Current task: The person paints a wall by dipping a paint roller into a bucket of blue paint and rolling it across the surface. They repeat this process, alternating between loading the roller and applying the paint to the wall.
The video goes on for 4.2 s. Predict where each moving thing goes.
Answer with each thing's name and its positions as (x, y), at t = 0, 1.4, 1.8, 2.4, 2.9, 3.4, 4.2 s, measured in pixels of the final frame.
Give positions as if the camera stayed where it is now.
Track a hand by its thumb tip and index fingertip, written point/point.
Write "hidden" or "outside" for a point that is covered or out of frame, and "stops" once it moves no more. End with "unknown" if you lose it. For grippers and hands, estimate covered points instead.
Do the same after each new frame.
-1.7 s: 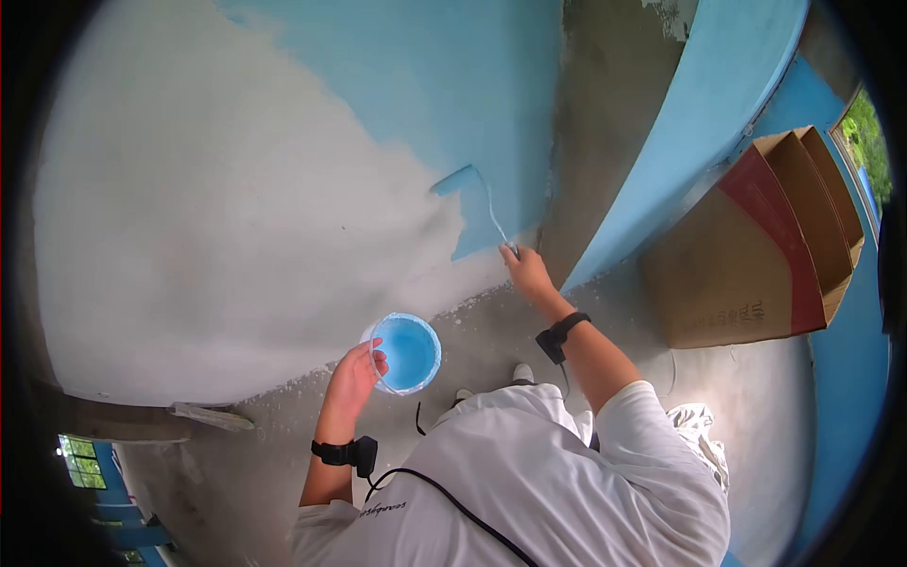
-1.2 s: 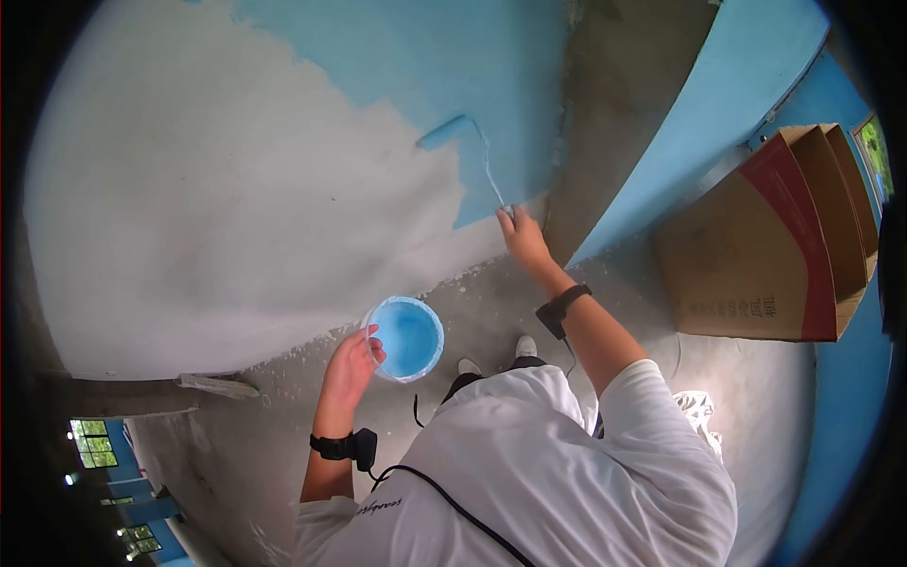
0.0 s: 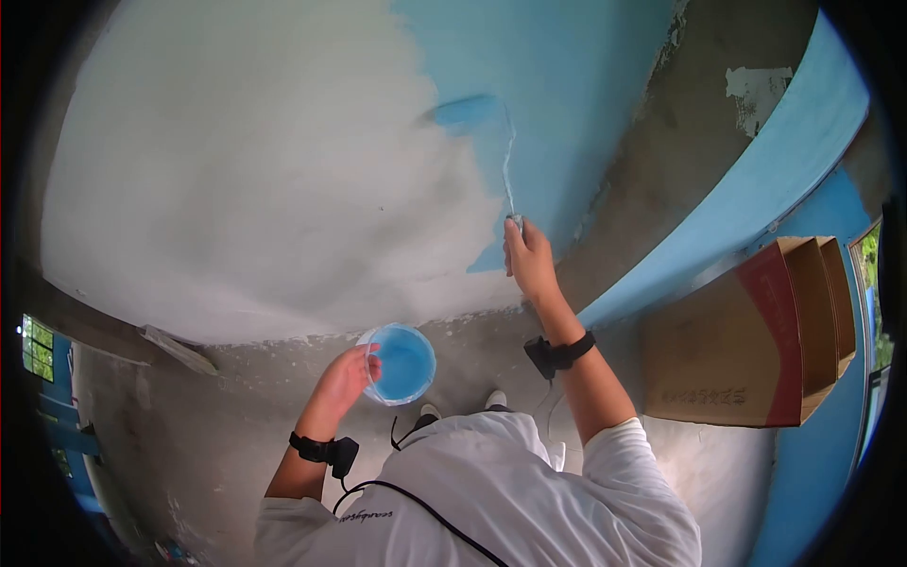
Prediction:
small paint roller: (505, 139) (461, 300) (406, 364) (415, 381) (424, 386) (506, 401) hidden
bucket of blue paint: (397, 363) (337, 360) (333, 362) (377, 387) (407, 394) (451, 404) hidden
left hand: (361, 347)/(378, 349) (329, 349)/(345, 338) (316, 350)/(339, 335) (348, 368)/(377, 364) (381, 383)/(400, 374) (426, 397)/(448, 390) (627, 415)/(628, 414)
right hand: (507, 222)/(509, 245) (497, 387)/(512, 370) (471, 424)/(478, 400) (472, 414)/(471, 398) (475, 410)/(473, 413) (571, 444)/(569, 424) (649, 399)/(649, 385)

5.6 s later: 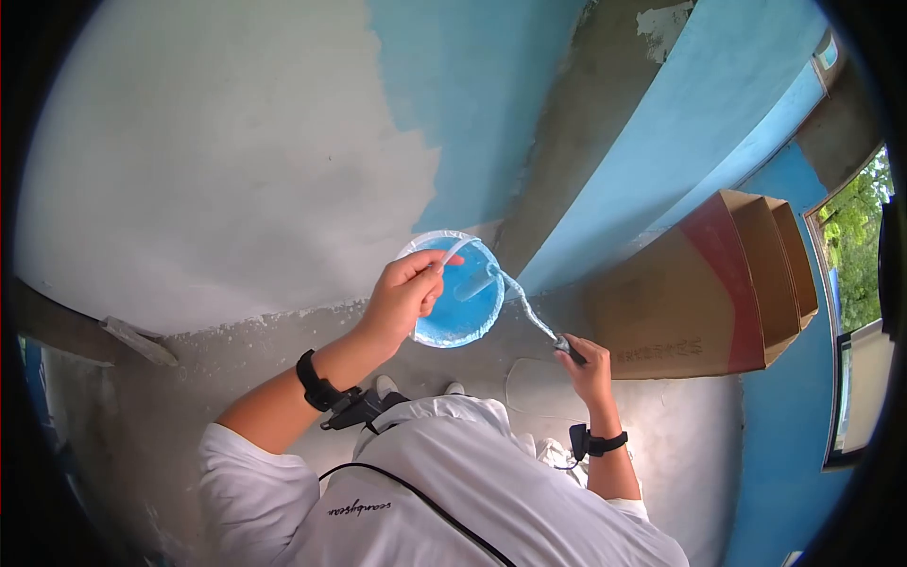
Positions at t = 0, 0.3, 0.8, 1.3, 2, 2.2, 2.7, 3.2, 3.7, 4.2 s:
small paint roller: (514, 291) (480, 293) (481, 260) (468, 261) outside hidden hidden hidden outside hidden
bucket of blue paint: (451, 289) (438, 289) (404, 324) (361, 325) (280, 321) (271, 336) (252, 315) (285, 314) (300, 315) (304, 318)
left hand: (441, 264)/(461, 265) (403, 265)/(424, 262) (364, 301)/(385, 292) (336, 292)/(359, 286) (260, 296)/(277, 293) (241, 305)/(256, 300) (226, 290)/(241, 285) (262, 289)/(276, 285) (270, 286)/(284, 283) (257, 292)/(270, 285)
right hand: (559, 355)/(565, 336) (530, 347)/(534, 330) (542, 330)/(542, 315) (526, 332)/(531, 314) (584, 115)/(557, 101) outside outside outside (496, 3)/(495, 38) unknown

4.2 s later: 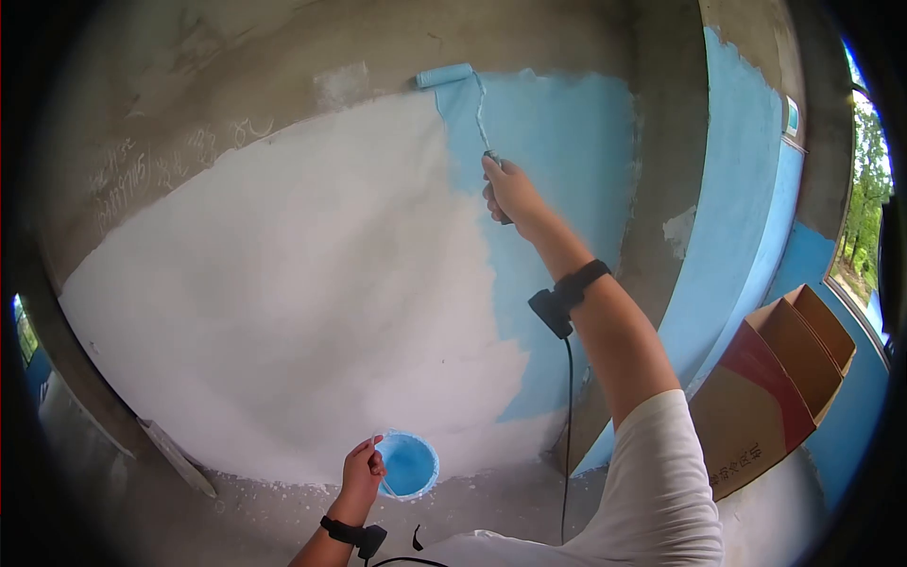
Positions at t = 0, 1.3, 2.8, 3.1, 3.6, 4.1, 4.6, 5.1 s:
small paint roller: (478, 102) (499, 255) (500, 271) (456, 167) (468, 216) (507, 158) (509, 128) (448, 115)
bucket of blue paint: (404, 465) (413, 478) (369, 458) (371, 467) (368, 447) (372, 453) (365, 449) (385, 448)
left hand: (371, 442)/(381, 440) (379, 459)/(387, 453) (360, 439)/(367, 438) (356, 442)/(364, 444) (353, 423)/(361, 426) (345, 428)/(355, 430) (344, 427)/(353, 430) (362, 419)/(372, 421)
right hand: (485, 159)/(485, 179) (506, 316)/(509, 326) (506, 326)/(506, 344) (465, 233)/(464, 254) (470, 280)/(471, 298) (536, 231)/(536, 233) (551, 197)/(552, 203) (448, 188)/(452, 200)

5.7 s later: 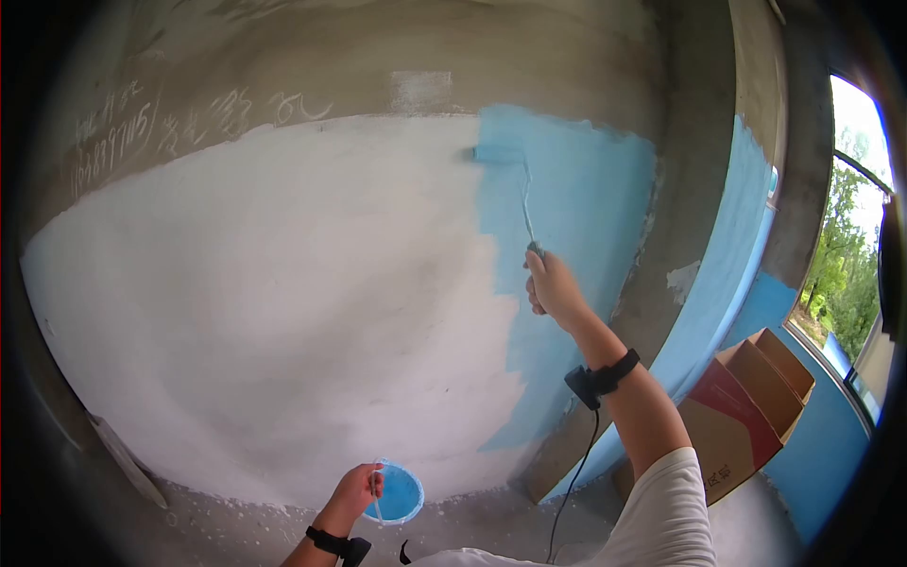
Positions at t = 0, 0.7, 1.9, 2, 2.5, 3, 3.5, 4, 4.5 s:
small paint roller: (524, 180) (515, 221) (518, 357) (519, 353) (529, 340) (531, 322) (530, 326) (515, 329) (523, 318)
bucket of blue paint: (393, 493) (366, 514) (424, 513) (429, 514) (448, 516) (459, 516) stops
left hand: (372, 465)/(380, 468) (347, 491)/(358, 493) (396, 493)/(403, 495) (400, 495)/(408, 497) (418, 500)/(424, 501) (428, 503)/(434, 504) stops
right hand: (529, 254)/(528, 270) (519, 287)/(519, 305) (521, 408)/(525, 413) (524, 405)/(526, 410) (531, 392)/(529, 398) (537, 377)/(539, 385) (539, 377)/(541, 385) (525, 384)/(526, 391) (526, 374)/(526, 384)

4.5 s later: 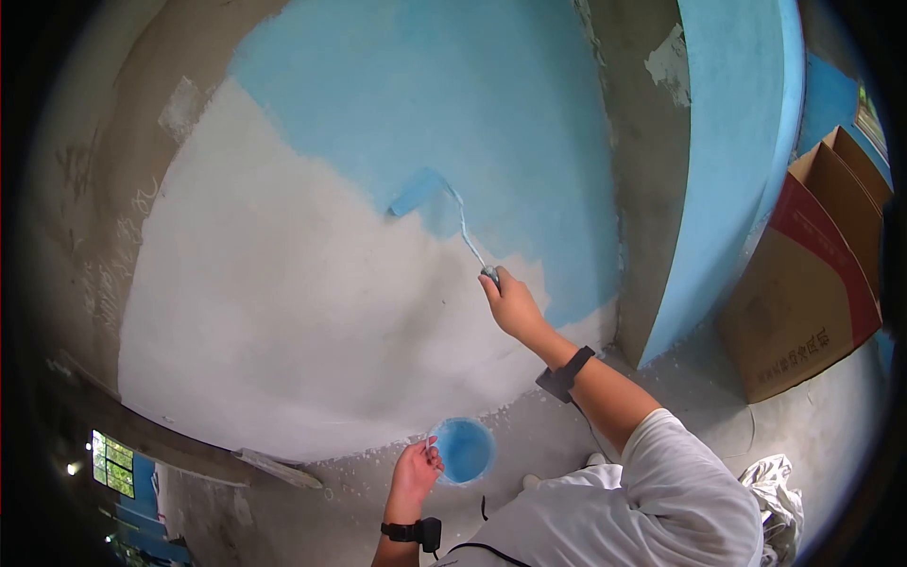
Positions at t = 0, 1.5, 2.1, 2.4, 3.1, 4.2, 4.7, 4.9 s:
small paint roller: (456, 208) (476, 241) (488, 337) (506, 382) (532, 404) (532, 419) (560, 405) (557, 405)
bucket of blue paint: (462, 451) (386, 442) (408, 438) (426, 425) (508, 411) (521, 424) (512, 405) (516, 400)
left hand: (422, 444)/(433, 441) (378, 422)/(386, 425) (399, 418)/(412, 417) (406, 403)/(424, 402) (487, 399)/(506, 400) (497, 422)/(512, 409) (499, 416)/(517, 396) (496, 407)/(513, 389)
right hand: (482, 279)/(494, 289) (498, 304)/(506, 322) (532, 383)/(550, 399) (554, 424)/(566, 418) (565, 425)/(572, 426) (573, 429)/(575, 425) (604, 437)/(613, 430) (600, 436)/(613, 433)

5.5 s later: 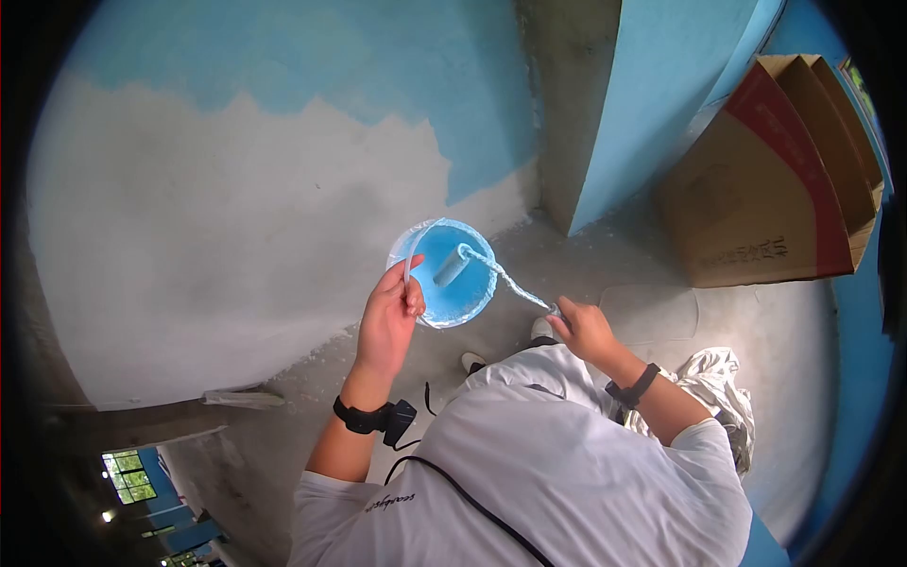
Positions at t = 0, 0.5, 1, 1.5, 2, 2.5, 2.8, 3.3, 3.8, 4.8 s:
small paint roller: (493, 268) (487, 271) (482, 254) (485, 251) (471, 258) (421, 158) (357, 86) (424, 145) (402, 121) (362, 90)
bucket of blue paint: (442, 272) (440, 271) (420, 279) (396, 295) (365, 310) (340, 300) (328, 306) (337, 332) (346, 341) (291, 376)
left hand: (397, 284)/(422, 260) (395, 279)/(418, 256) (386, 286)/(417, 263) (358, 289)/(395, 265) (335, 288)/(370, 272) (320, 278)/(344, 264) (306, 286)/(326, 276) (317, 314)/(334, 309) (322, 326)/(333, 321) (266, 342)/(281, 346)
right hand: (548, 316)/(565, 316) (547, 314)/(563, 312) (542, 308)/(559, 308) (543, 312)/(559, 312) (527, 316)/(544, 320) (481, 240)/(485, 260) (419, 173)/(422, 194) (465, 208)/(470, 226) (444, 199)/(448, 216) (429, 167)/(434, 184)

